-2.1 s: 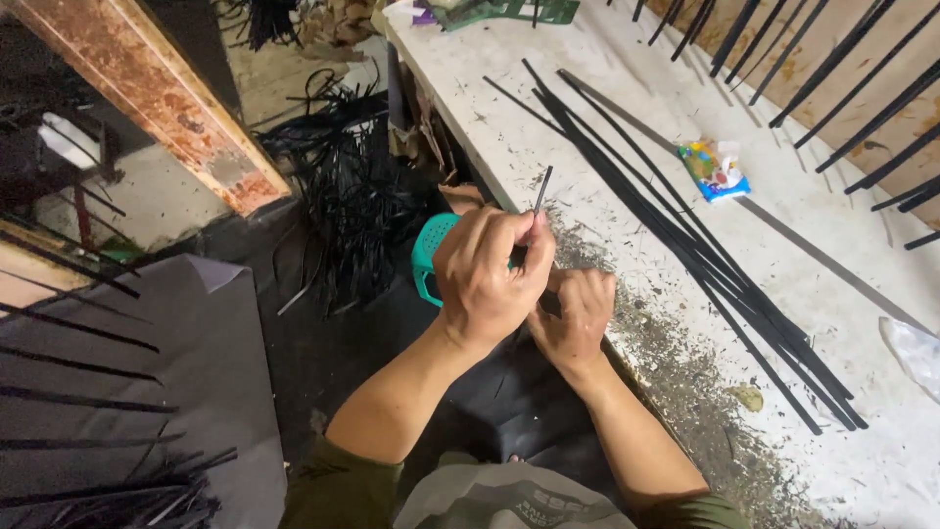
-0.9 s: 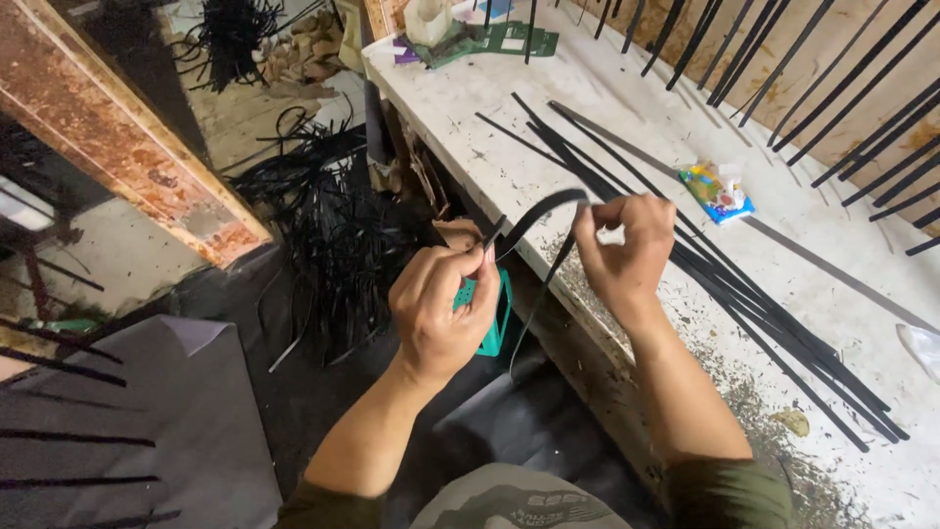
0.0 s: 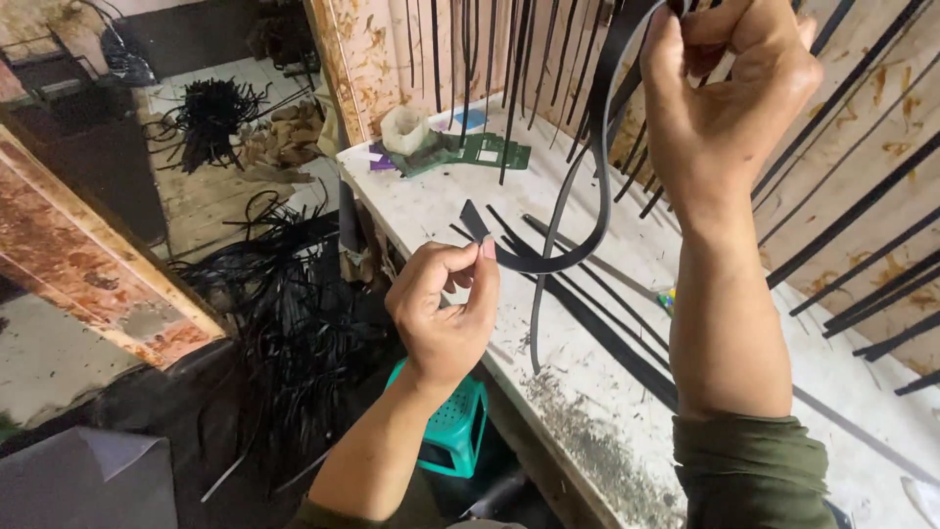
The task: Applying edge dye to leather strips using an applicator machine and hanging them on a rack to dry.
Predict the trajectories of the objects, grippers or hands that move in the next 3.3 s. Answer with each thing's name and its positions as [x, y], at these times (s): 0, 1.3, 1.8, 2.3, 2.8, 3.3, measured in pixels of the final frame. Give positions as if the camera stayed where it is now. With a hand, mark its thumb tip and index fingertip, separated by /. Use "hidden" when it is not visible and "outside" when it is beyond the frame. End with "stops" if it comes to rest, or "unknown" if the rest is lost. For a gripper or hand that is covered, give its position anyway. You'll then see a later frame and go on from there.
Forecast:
black leather strip: [602, 103] outside outside outside outside outside
left hand: [486, 244]/[478, 264] outside outside outside outside outside
right hand: [678, 12]/[697, 71] outside outside outside outside outside

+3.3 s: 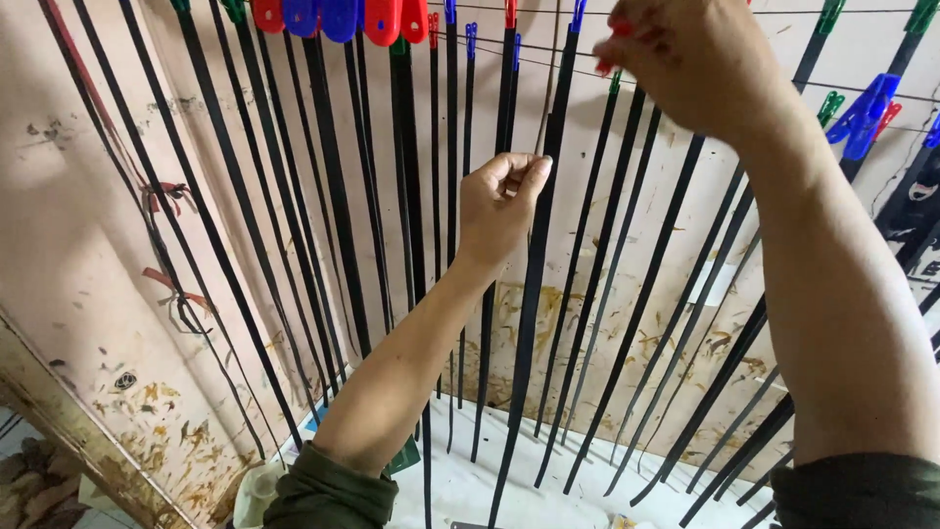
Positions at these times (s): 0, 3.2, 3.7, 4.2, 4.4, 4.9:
black leather strip: [527, 323] [488, 318] [478, 328] [421, 467] stops
left hand: [546, 165]/[549, 162] [494, 216]/[493, 199] [483, 235]/[483, 219] [476, 262]/[477, 240] [474, 283]/[480, 262] [467, 387]/[468, 358]

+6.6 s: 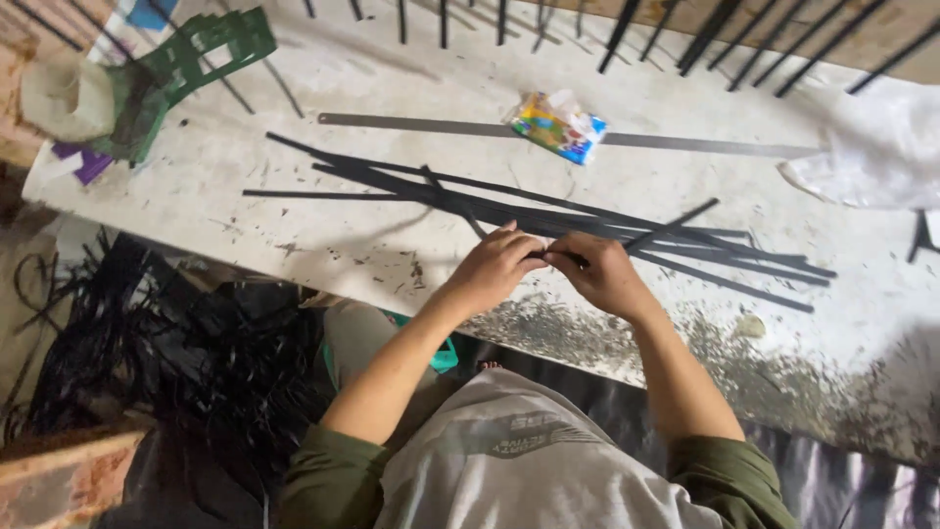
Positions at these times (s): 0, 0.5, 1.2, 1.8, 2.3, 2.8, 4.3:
black leather strip: [546, 256] [640, 321] [867, 459] outside outside outside outside
left hand: [541, 260]/[540, 242] [634, 330]/[631, 322] [845, 447]/[835, 435] outside outside outside outside
right hand: [548, 259]/[548, 253] [649, 322]/[648, 322] outside outside outside outside outside

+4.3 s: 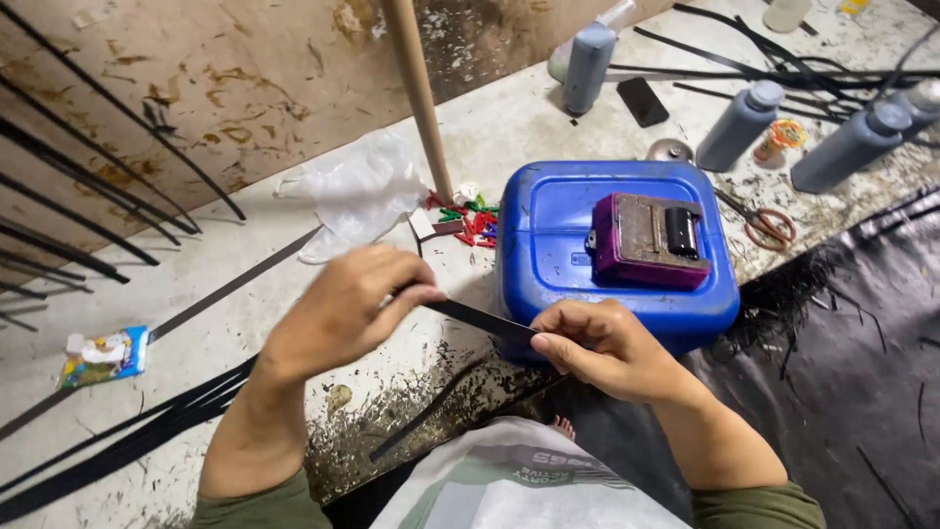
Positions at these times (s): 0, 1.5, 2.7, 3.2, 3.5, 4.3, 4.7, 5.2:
black leather strip: [470, 314] [633, 260] [545, 149] [550, 149] [551, 147] [554, 156] [556, 158] [543, 165]
left hand: [454, 298]/[454, 295] [602, 267]/[607, 254] [696, 223]/[668, 214] [703, 199]/[704, 215] [704, 203]/[701, 216] [705, 215]/[701, 220] [700, 205]/[693, 219] [671, 198]/[672, 210]
right hand: [534, 340]/[529, 352] [700, 275]/[707, 262] [687, 214]/[674, 209] [697, 228]/[689, 228] [688, 222]/[688, 226] [683, 227]/[692, 234] [688, 224]/[691, 230] [681, 223]/[682, 221]

